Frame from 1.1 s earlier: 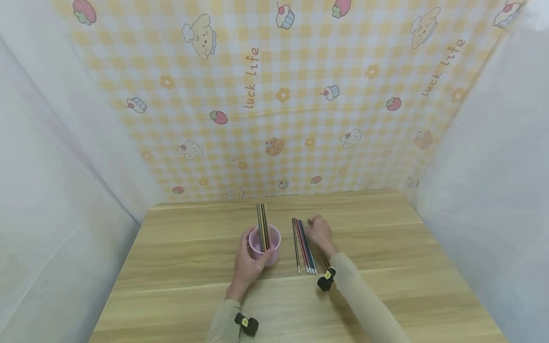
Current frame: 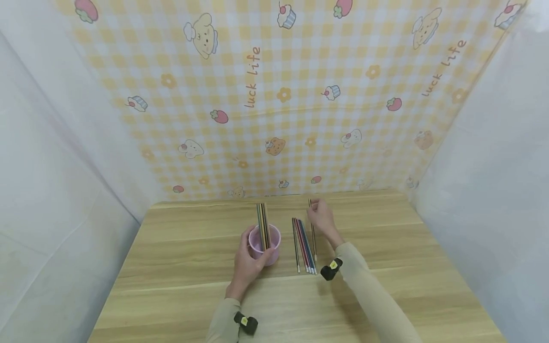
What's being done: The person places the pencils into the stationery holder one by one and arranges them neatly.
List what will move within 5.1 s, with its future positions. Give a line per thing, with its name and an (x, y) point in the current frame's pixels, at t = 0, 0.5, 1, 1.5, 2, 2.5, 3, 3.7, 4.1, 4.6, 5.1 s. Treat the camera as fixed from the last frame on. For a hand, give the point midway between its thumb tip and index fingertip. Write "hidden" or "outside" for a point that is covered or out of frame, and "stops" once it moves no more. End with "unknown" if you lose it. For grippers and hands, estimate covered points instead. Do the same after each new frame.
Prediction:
yellow and black striped pencil: (313, 231) (302, 219) (291, 208) (277, 208) (272, 218) (269, 225) stops
right hand: (307, 206) (301, 194) (292, 183) (277, 184) (269, 194) (265, 204) (265, 205) (272, 203) (286, 200) (298, 206) (301, 215)

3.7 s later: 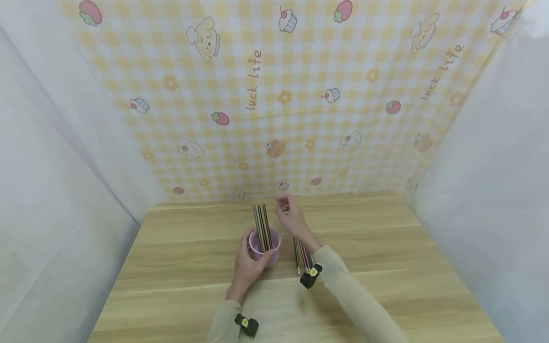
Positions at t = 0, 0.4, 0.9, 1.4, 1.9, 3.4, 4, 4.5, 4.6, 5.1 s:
light green striped pencil: (309, 248) (309, 248) (309, 248) (309, 248) (309, 248) (318, 245) (311, 229) (303, 215) (301, 213) (286, 205)
right hand: (272, 204) (286, 202) (298, 207) (301, 216) (302, 226) (306, 225) (304, 205) (301, 189) (300, 187) (289, 182)

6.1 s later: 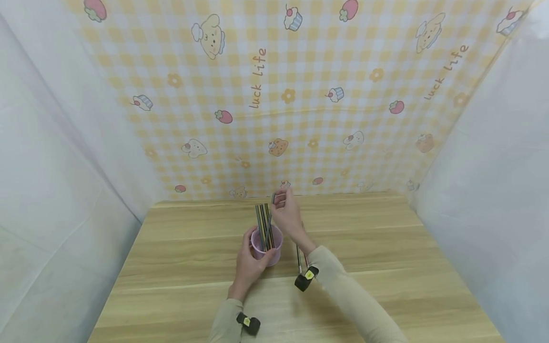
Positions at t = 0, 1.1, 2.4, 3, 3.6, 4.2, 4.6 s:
blue and black striped pencil: (309, 248) (309, 248) (309, 248) (313, 248) (314, 244) (314, 235) (310, 226)
right hand: (271, 200) (272, 207) (302, 224) (303, 230) (302, 224) (306, 211) (306, 201)

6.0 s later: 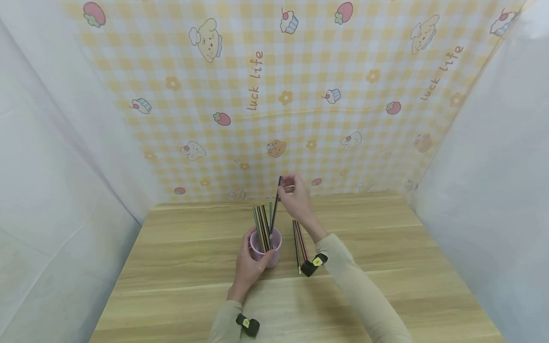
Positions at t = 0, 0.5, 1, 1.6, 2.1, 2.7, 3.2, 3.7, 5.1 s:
blue and black striped pencil: (275, 208) (266, 223) (262, 229) stops
pink and black striped pencil: (304, 246) (304, 246) (304, 246) (304, 246) (304, 246) (304, 246) (304, 246) (305, 247) (307, 230)
right hand: (276, 185) (262, 200) (255, 214) (263, 208) (280, 199) (292, 206) (296, 217) (299, 230) (299, 210)

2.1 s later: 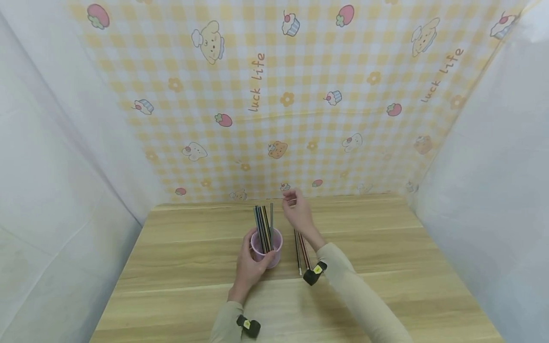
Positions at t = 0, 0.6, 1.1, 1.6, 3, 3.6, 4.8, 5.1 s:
pink and black striped pencil: (305, 251) (305, 251) (305, 251) (306, 248) (308, 231) (299, 218) (268, 222) (267, 225)
right hand: (281, 199) (292, 207) (297, 218) (300, 231) (300, 211) (293, 197) (264, 205) (263, 211)

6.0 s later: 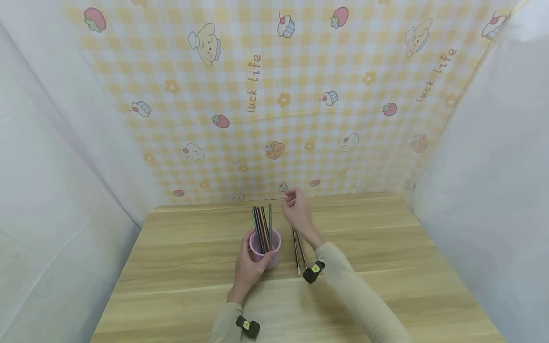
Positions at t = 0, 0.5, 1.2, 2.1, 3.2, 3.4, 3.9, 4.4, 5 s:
orange and black striped pencil: (301, 249) (301, 249) (302, 248) (309, 246) (306, 224) (304, 220) (298, 214) (290, 207) (278, 212)
right hand: (281, 199) (293, 208) (295, 226) (299, 231) (298, 203) (297, 199) (293, 192) (284, 186) (273, 191)

